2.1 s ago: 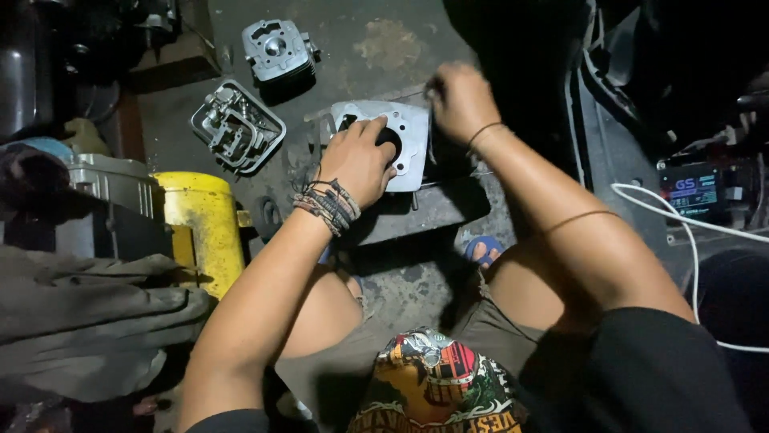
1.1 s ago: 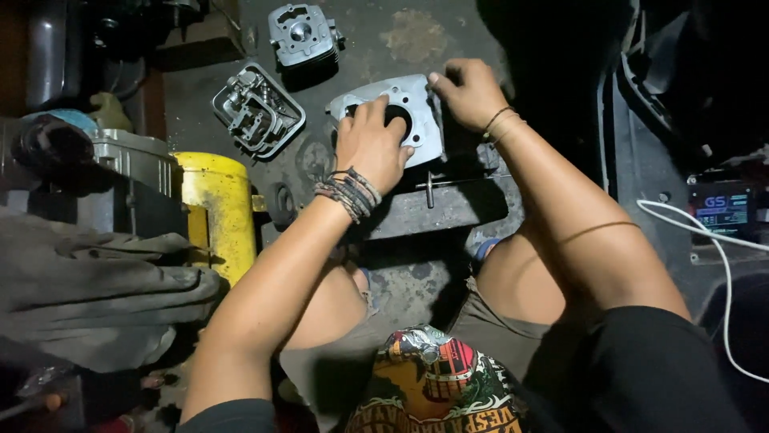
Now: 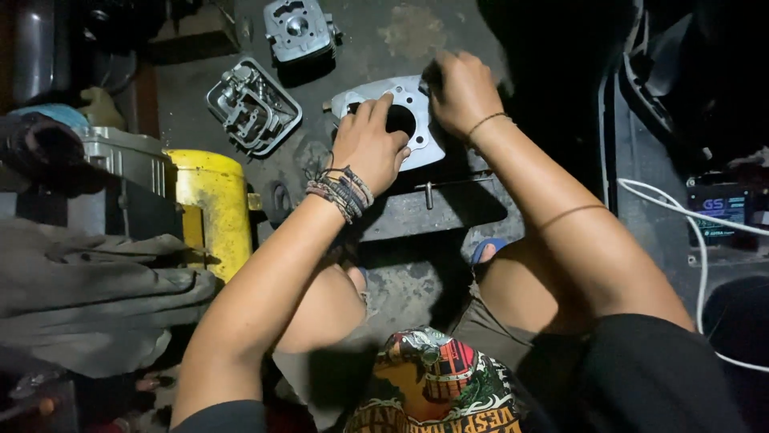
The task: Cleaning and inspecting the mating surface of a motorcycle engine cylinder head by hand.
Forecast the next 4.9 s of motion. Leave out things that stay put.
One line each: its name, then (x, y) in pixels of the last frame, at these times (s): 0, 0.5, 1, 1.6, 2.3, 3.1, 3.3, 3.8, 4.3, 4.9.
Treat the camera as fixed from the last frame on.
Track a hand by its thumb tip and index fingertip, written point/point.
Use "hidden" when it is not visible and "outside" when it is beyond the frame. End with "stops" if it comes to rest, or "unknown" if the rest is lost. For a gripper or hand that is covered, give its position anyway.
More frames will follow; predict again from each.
small gray abrasive pad: (429, 79) (426, 79) (430, 95) (423, 70) (413, 71) (428, 100) (403, 77) (416, 76) (430, 96) (434, 68)
right hand: (438, 83)/(440, 75) (431, 87)/(439, 79) (443, 113)/(443, 91) (427, 76)/(434, 66) (418, 77)/(419, 67) (440, 113)/(429, 101) (408, 86)/(405, 70) (430, 92)/(421, 73) (446, 111)/(450, 104) (433, 81)/(440, 57)

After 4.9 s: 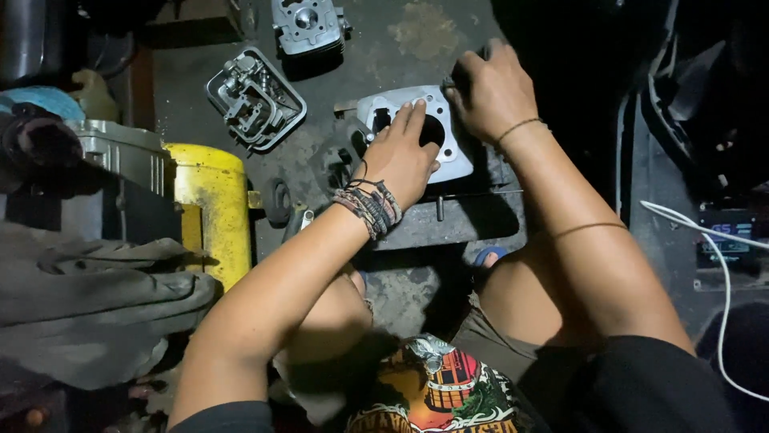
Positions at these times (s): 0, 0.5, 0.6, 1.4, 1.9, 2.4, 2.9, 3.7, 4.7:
small gray abrasive pad: (459, 77) (451, 86) (449, 75) (456, 115) (445, 101) (435, 90) (426, 84) (460, 119) (454, 101)
right hand: (457, 90)/(467, 66) (455, 86)/(463, 79) (448, 71)/(457, 68) (468, 119)/(462, 105) (452, 104)/(450, 98) (445, 96)/(443, 82) (435, 73)/(429, 68) (468, 126)/(466, 113) (463, 114)/(464, 83)

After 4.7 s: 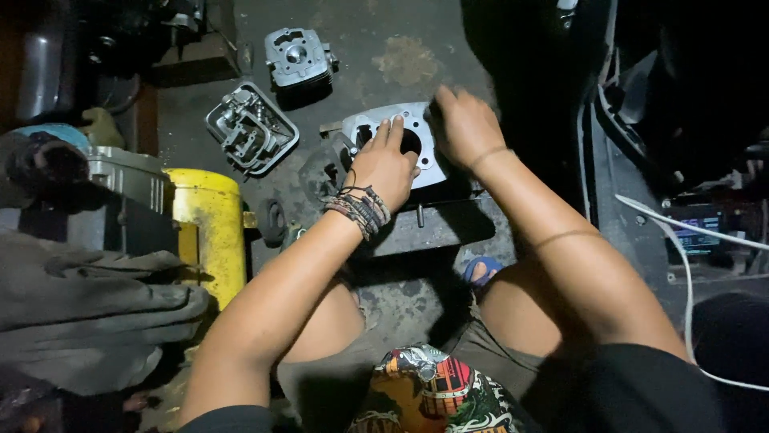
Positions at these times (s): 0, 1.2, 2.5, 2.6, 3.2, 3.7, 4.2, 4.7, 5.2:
small gray abrasive pad: (433, 117) (449, 137) (447, 131) (441, 110) (438, 131) (435, 144) (432, 147) (436, 149) (440, 155)
right hand: (442, 128)/(441, 100) (453, 148)/(459, 133) (449, 141)/(456, 132) (442, 116)/(449, 107) (444, 133)/(448, 122) (449, 136)/(445, 133) (444, 138)/(443, 140) (450, 148)/(442, 134) (451, 156)/(449, 148)

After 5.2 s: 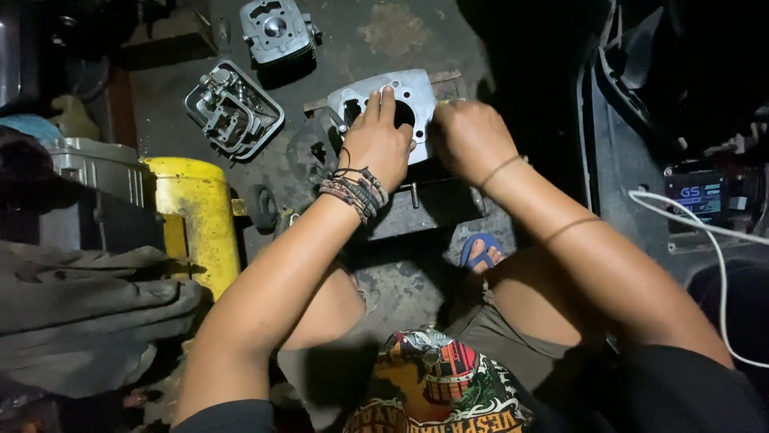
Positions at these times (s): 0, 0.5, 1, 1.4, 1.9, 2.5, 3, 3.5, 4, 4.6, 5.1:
small gray abrasive pad: (434, 132) (427, 138) (421, 138) (450, 134) (440, 135) (462, 138) (451, 143) (432, 147) (463, 108) (434, 147) (442, 163)
right hand: (445, 132)/(443, 124) (440, 125)/(435, 126) (431, 113)/(426, 113) (466, 140)/(461, 114) (449, 141)/(450, 134) (480, 143)/(470, 126) (464, 154)/(457, 137) (444, 149)/(444, 138) (471, 115)/(467, 102) (446, 141)/(449, 137) (458, 170)/(452, 161)

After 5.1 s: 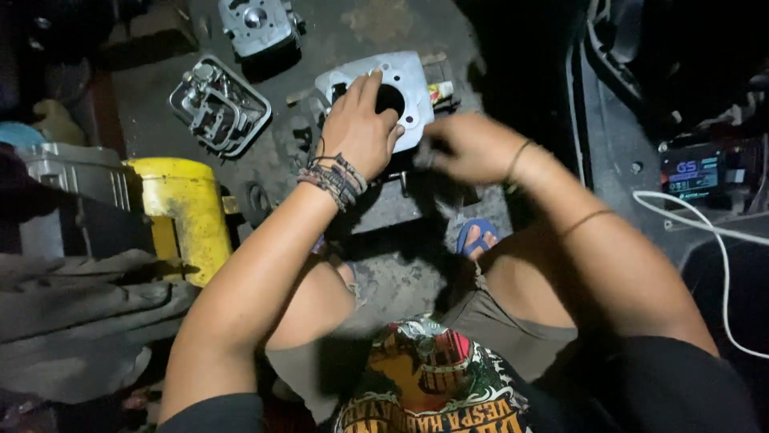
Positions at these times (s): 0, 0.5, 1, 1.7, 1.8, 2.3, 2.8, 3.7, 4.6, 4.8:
small gray abrasive pad: (427, 153) (422, 96) (429, 100) (421, 123) (423, 124) (418, 102) (418, 105) (425, 102) (426, 82) (433, 128)
right hand: (443, 159)/(437, 149) (427, 96)/(429, 69) (440, 93)/(442, 73) (436, 115)/(441, 103) (437, 121)/(443, 109) (429, 101)/(437, 87) (434, 99)/(439, 89) (442, 106)/(446, 76) (432, 84)/(446, 63) (448, 135)/(460, 118)

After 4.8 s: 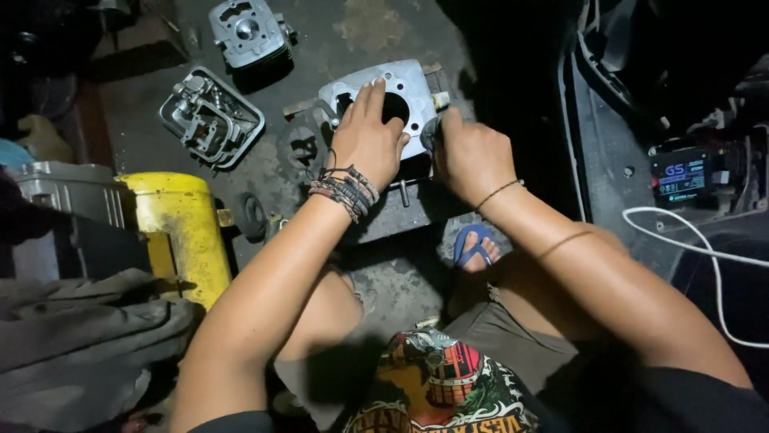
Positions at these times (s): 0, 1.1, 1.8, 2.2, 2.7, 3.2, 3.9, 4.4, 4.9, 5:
small gray abrasive pad: (431, 137) (434, 131) (425, 109) (421, 113) (432, 138) (428, 83) (415, 62) (421, 81) (415, 83) (405, 70)
right hand: (447, 143)/(458, 127) (440, 140)/(453, 130) (436, 123)/(446, 105) (439, 114)/(440, 106) (452, 144)/(456, 123) (435, 88)/(449, 70) (423, 67)/(432, 46) (424, 87)/(430, 68) (429, 86)/(426, 63) (419, 67)/(416, 55)

